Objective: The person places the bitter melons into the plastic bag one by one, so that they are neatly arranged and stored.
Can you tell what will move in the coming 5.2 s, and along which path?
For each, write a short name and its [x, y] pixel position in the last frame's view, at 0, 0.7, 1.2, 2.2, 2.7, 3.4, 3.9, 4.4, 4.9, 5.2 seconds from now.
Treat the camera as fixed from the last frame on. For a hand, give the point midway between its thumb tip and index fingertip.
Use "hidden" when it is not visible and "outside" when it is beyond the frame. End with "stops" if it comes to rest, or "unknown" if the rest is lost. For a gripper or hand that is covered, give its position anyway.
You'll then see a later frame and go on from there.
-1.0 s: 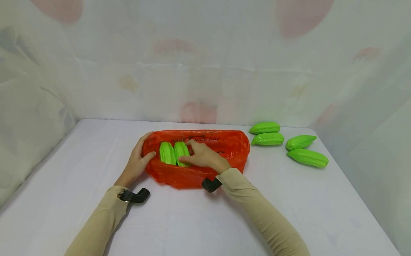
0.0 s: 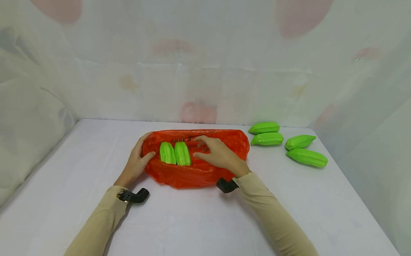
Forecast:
right hand: [188, 149] [198, 149] [204, 150] [219, 147] [229, 140] [239, 137] [248, 138] [257, 139] [265, 141] [268, 142]

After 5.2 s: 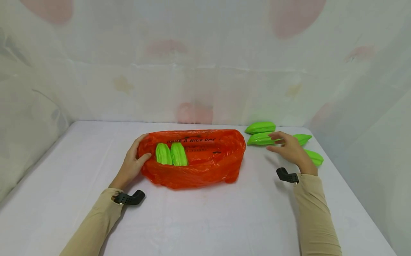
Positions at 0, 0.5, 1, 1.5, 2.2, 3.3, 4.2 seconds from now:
green bitter melon: [304, 158] [304, 158] [304, 158] [304, 158] [301, 156] [295, 158] [290, 158]
right hand: [264, 142] [274, 143] [285, 146] [289, 151] [292, 156] [283, 156] [281, 157]

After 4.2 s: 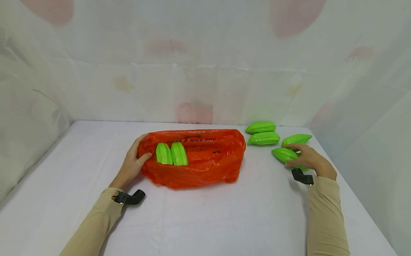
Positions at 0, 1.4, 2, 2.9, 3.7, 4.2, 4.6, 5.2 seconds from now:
green bitter melon: [290, 158] [279, 153] [276, 151] [268, 147] [263, 146] [259, 144] [255, 144] [247, 142]
right hand: [282, 157] [270, 150] [266, 147] [258, 144] [254, 143] [250, 141] [245, 141] [239, 137]

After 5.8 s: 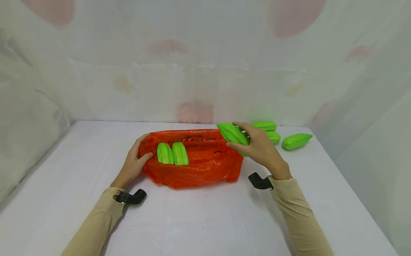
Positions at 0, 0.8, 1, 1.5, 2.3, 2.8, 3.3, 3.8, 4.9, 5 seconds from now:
green bitter melon: [234, 138] [215, 134] [210, 136] [202, 144] [198, 150] [196, 151] [194, 153] stops
right hand: [226, 134] [206, 130] [202, 134] [195, 141] [190, 147] [188, 147] [189, 149] [190, 150] [199, 147] [201, 147]

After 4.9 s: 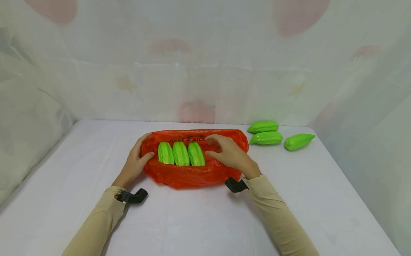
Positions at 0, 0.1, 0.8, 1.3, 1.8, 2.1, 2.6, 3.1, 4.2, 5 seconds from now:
right hand: [201, 147] [202, 147] [206, 145] [214, 139] [226, 132] [232, 129] [247, 125] [258, 125] [260, 134] [259, 139]

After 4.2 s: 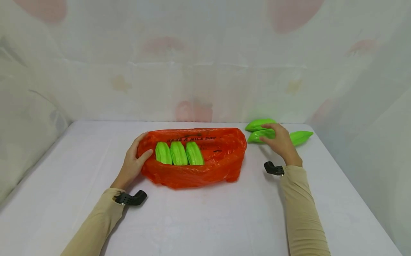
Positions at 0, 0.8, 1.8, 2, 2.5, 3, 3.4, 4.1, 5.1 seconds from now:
green bitter melon: [263, 136] [263, 138] [261, 141] [261, 141] [261, 143] [260, 140] [259, 137] [256, 132] [250, 128]
right hand: [258, 132] [257, 138] [255, 141] [254, 141] [253, 142] [252, 139] [252, 136] [250, 132] [245, 128]

